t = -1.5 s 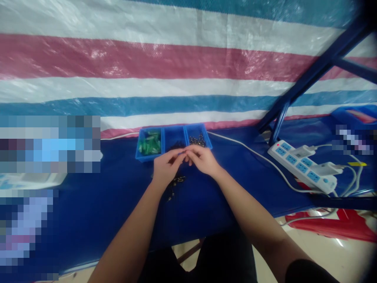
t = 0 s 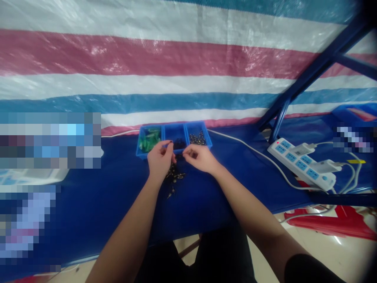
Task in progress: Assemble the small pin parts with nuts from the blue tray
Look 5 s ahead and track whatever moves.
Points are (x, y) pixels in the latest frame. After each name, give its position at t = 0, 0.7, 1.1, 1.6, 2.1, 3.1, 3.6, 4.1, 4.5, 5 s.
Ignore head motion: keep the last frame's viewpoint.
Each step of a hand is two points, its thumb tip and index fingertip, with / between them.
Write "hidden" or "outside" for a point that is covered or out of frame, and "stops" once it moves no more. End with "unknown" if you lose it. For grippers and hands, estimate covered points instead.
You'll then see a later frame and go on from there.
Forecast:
small thin pin assembly: (172, 142) (182, 147) stops
small dark nut: (183, 154) (184, 147) (186, 146) (184, 147) (184, 147) hidden hidden hidden hidden hidden
left hand: (173, 144)/(172, 142) (180, 150)/(180, 148) (179, 150)/(180, 148) (179, 150)/(180, 148) (180, 150)/(180, 149) (181, 151)/(181, 148) (179, 150)/(180, 149) (181, 151)/(180, 149) (179, 150)/(180, 152) (180, 150)/(180, 149)
right hand: (185, 157)/(184, 157) (186, 150)/(184, 147) stops

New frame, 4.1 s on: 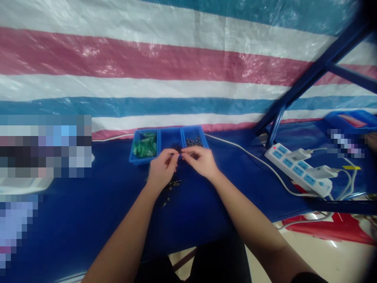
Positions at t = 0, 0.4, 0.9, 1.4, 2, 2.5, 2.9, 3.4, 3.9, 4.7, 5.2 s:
small thin pin assembly: (179, 153) (178, 154) (180, 153) (180, 153) (181, 153) (181, 153) (180, 153) (179, 154) (179, 153) (168, 148) (178, 150)
small dark nut: hidden hidden hidden hidden hidden hidden hidden hidden hidden (185, 179) (184, 151)
left hand: (177, 156)/(177, 154) (175, 156)/(177, 157) (177, 156)/(177, 154) (178, 157)/(177, 152) (178, 157)/(177, 152) (178, 156)/(177, 152) (178, 158)/(179, 154) (179, 159)/(180, 155) (176, 156)/(177, 155) (168, 151)/(168, 149) (177, 155)/(176, 149)
right hand: (183, 155)/(181, 152) (182, 156)/(180, 151) (183, 155)/(181, 151) (183, 155)/(182, 151) (183, 155)/(181, 151) (183, 155)/(181, 151) (181, 156)/(180, 152) (180, 158)/(180, 155) (182, 155)/(181, 151) (188, 182)/(186, 181) (184, 152)/(186, 149)

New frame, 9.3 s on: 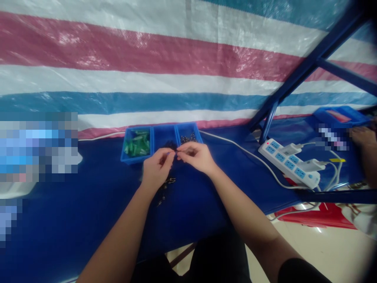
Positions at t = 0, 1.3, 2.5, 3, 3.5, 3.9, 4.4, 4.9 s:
small thin pin assembly: (176, 152) (176, 152) (177, 154) (178, 154) (174, 152) (173, 151) (161, 146) (158, 144)
left hand: (173, 155)/(173, 153) (174, 157)/(176, 153) (176, 158)/(174, 153) (177, 158)/(176, 153) (173, 156)/(171, 152) (170, 155)/(167, 150) (162, 149)/(158, 147) (158, 148)/(157, 145)
right hand: (177, 155)/(178, 151) (177, 156)/(176, 152) (176, 156)/(175, 154) (177, 158)/(177, 158) (178, 153)/(175, 152) (177, 156)/(175, 151) (184, 163)/(176, 163) (183, 162)/(180, 163)

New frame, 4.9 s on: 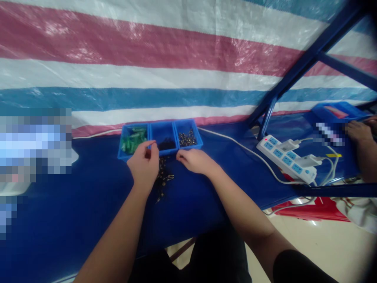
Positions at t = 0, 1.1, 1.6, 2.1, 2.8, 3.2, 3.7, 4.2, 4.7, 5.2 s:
small thin pin assembly: (155, 141) (175, 149) stops
small dark nut: (177, 158) (175, 148) (175, 148) hidden hidden hidden hidden hidden hidden hidden
left hand: (155, 145)/(154, 142) (172, 154)/(171, 150) (170, 151)/(168, 149) (169, 151)/(170, 151) (168, 151)/(168, 148) (169, 151)/(170, 151) (170, 152)/(169, 150) (169, 151)/(170, 150) (169, 151)/(169, 149) (171, 152)/(169, 146)
right hand: (182, 159)/(178, 160) (178, 151)/(175, 150) (177, 150)/(176, 146) (177, 149)/(174, 144) (176, 151)/(174, 146) (175, 153)/(172, 149) (177, 151)/(175, 149) stops

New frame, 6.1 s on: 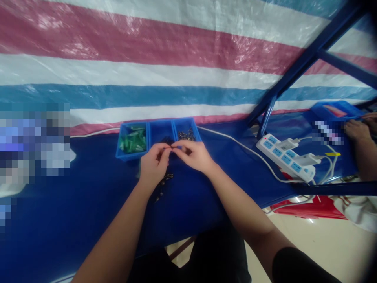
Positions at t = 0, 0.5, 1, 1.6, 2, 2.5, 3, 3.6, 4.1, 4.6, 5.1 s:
small thin pin assembly: (171, 147) (171, 147) (172, 147) (172, 147) (172, 148) (170, 147) (166, 147) (160, 144) (155, 141) (171, 148) (172, 146)
small dark nut: hidden hidden hidden hidden hidden hidden hidden (171, 166) (171, 156) (174, 148) (174, 145)
left hand: (169, 151)/(169, 149) (169, 151)/(168, 148) (170, 152)/(169, 148) (169, 152)/(169, 146) (170, 152)/(169, 148) (167, 151)/(166, 147) (163, 149)/(162, 148) (160, 146)/(158, 144) (155, 143)/(156, 141) (170, 152)/(168, 144) (170, 150)/(169, 146)
right hand: (175, 150)/(172, 147) (175, 150)/(173, 146) (175, 150)/(173, 146) (175, 151)/(174, 150) (175, 151)/(173, 150) (175, 149)/(172, 147) (176, 150)/(172, 147) (174, 168)/(170, 169) (174, 158)/(173, 158) (176, 149)/(175, 149) (176, 146)/(174, 145)

